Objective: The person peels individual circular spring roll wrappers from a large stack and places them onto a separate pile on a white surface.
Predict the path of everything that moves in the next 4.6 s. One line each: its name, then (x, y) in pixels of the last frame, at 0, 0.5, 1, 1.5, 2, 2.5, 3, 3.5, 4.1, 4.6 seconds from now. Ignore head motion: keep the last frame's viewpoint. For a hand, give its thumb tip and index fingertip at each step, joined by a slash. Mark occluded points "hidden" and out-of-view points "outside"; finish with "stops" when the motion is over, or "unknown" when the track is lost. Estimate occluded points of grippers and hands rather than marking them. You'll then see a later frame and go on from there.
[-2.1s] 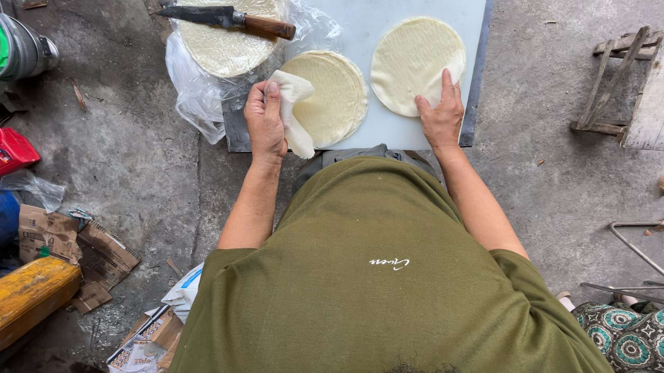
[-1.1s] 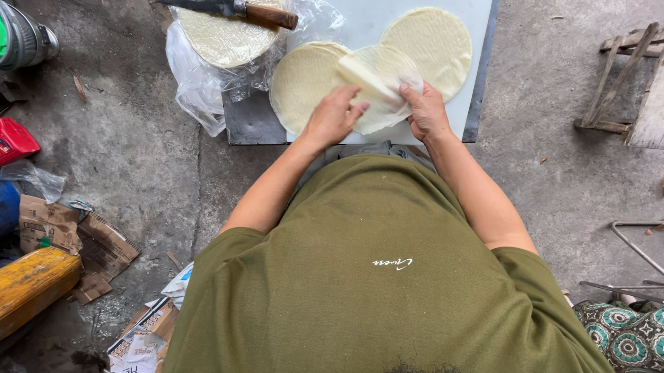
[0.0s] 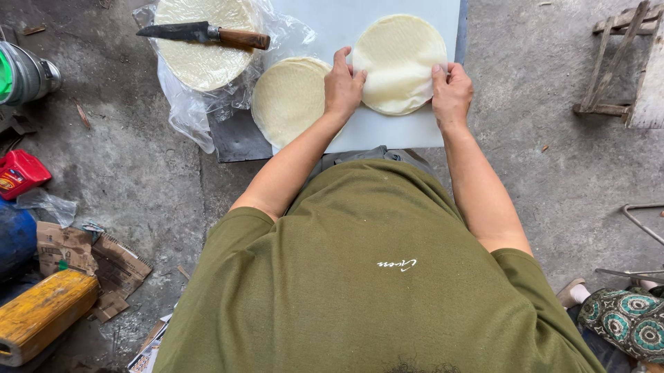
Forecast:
thin round spring roll wrapper: hidden hidden hidden hidden hidden hidden hidden (320, 103) (306, 115) (312, 114)
left hand: (363, 74)/(347, 49) (363, 78)/(351, 53) (366, 75)/(360, 48) (364, 68)/(370, 42) (396, 97)/(387, 55) (398, 106)/(387, 56) (311, 126)/(291, 111) (289, 116)/(279, 111) (302, 120)/(305, 118) (307, 118)/(312, 117)
right hand: (435, 66)/(434, 70) (435, 78)/(454, 57) (443, 80)/(458, 59) (438, 74)/(462, 49) (421, 72)/(448, 41) (390, 47)/(399, 12) (350, 98)/(349, 82) (353, 96)/(354, 83) (309, 120)/(311, 114) (313, 122)/(317, 117)

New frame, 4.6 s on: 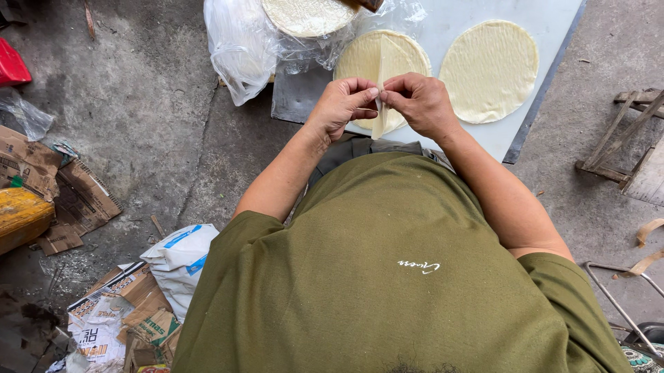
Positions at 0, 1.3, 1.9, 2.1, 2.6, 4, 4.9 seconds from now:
thin round spring roll wrapper: (382, 87) (393, 89) (395, 94) (387, 76) (396, 84) (425, 71) (433, 73)
left hand: (373, 90)/(376, 91) (393, 80)/(387, 83) (388, 67)/(384, 66) (382, 61)/(382, 57) (390, 65)/(385, 55) (400, 70)/(396, 51) (411, 71)/(408, 57)
right hand: (384, 95)/(386, 91) (399, 74)/(402, 70) (404, 79)/(405, 76) (415, 71)/(413, 63) (410, 75)/(409, 74) (422, 75)/(423, 71) (445, 77)/(440, 75)

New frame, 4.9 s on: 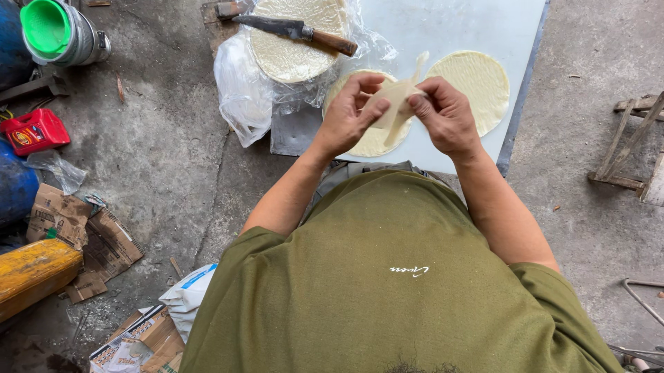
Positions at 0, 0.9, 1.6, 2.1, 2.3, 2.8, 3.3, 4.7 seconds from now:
thin round spring roll wrapper: (404, 100) (419, 109) (470, 113) (466, 74) (457, 82) (452, 89) (455, 84) hidden
thin round spring roll wrapper: (390, 103) (395, 109) (342, 100) (323, 106) (316, 106) (318, 106) (324, 97) (446, 88)
left hand: (382, 101)/(381, 89) (396, 86)/(396, 90) (302, 73)/(312, 84) (299, 77)/(306, 87) (290, 81)/(296, 90) (292, 79)/(301, 88) (307, 76)/(315, 86) (402, 91)/(398, 78)
right hand: (415, 103)/(411, 102) (429, 91)/(419, 92) (520, 100)/(499, 89) (436, 94)/(446, 97) (433, 115)/(435, 106) (431, 124)/(429, 115) (419, 127)/(429, 112) (471, 97)/(481, 91)

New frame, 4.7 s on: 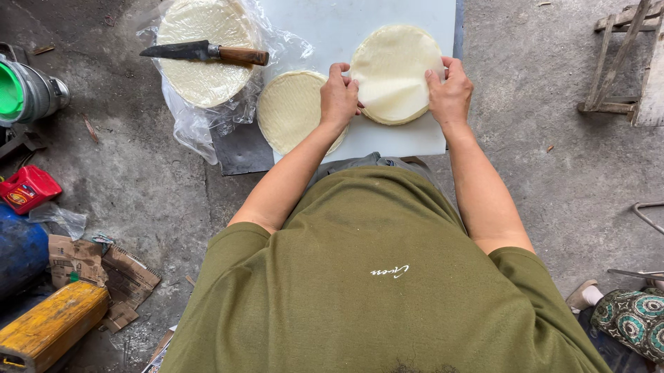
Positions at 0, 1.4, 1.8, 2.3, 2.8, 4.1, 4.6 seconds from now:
small stack of round wrappers: (302, 115) (302, 115) (302, 115) (305, 120) (307, 129) (308, 125) (324, 115)
left hand: (355, 84)/(348, 70) (396, 113)/(400, 76) (333, 106)/(317, 81) (288, 117)/(274, 108) (319, 138)/(312, 131) (314, 93)/(306, 92) (283, 95)/(296, 100)
right hand: (430, 72)/(440, 62) (411, 90)/(436, 54) (388, 101)/(397, 78) (341, 103)/(342, 79) (326, 107)/(327, 110) (316, 104)/(328, 108) (356, 95)/(352, 97)

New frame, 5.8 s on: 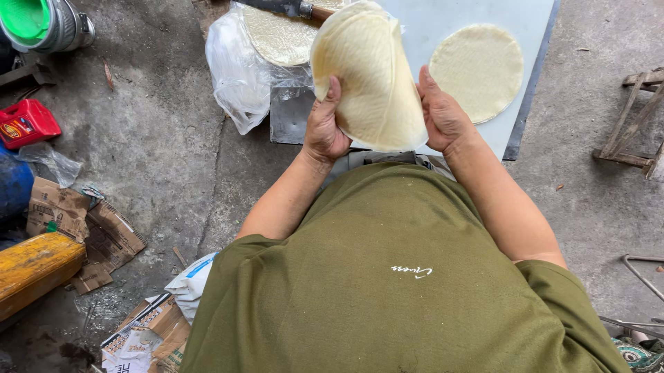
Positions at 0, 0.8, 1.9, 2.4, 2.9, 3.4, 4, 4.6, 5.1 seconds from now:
thin round spring roll wrapper: hidden (352, 92) (379, 88) (441, 74) (461, 78) (447, 41) (471, 75) stops
small stack of round wrappers: (366, 77) (354, 111) (339, 115) (338, 113) stops
left hand: (332, 82)/(350, 68) (328, 103)/(331, 102) (309, 111)/(315, 109) (305, 111)/(310, 112) stops
right hand: (428, 73)/(397, 84) (365, 94)/(379, 76) (425, 62)/(426, 72) (482, 56)/(481, 68) (480, 74)/(481, 75) (509, 3)/(493, 12) (501, 68)/(511, 54) (490, 82)/(517, 64) (512, 92)/(524, 76)

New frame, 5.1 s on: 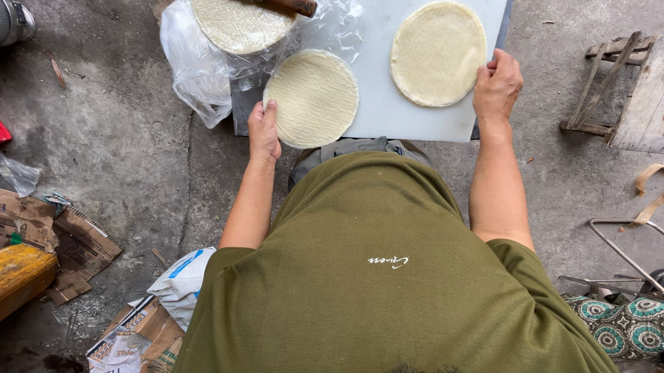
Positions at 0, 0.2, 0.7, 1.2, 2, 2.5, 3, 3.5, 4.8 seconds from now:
small stack of round wrappers: (310, 98) (310, 97) (337, 95) (342, 92) (350, 91) (337, 90) (344, 79) (334, 81) (345, 74)
left hand: (271, 101)/(278, 98) (269, 100)/(277, 96) (300, 103)/(307, 106) (319, 102)/(324, 103) (331, 103)/(335, 102) (327, 85)/(333, 83) (329, 91)/(334, 95) (329, 71)/(334, 75) (344, 96)/(348, 78)
right hand: (484, 69)/(495, 52) (478, 64)/(492, 45) (325, 110)/(328, 103) (323, 113)/(328, 108) (336, 98)/(344, 95) (333, 106)/(342, 102) (349, 72)/(352, 76) (345, 98)/(350, 82) (348, 74)/(355, 70)

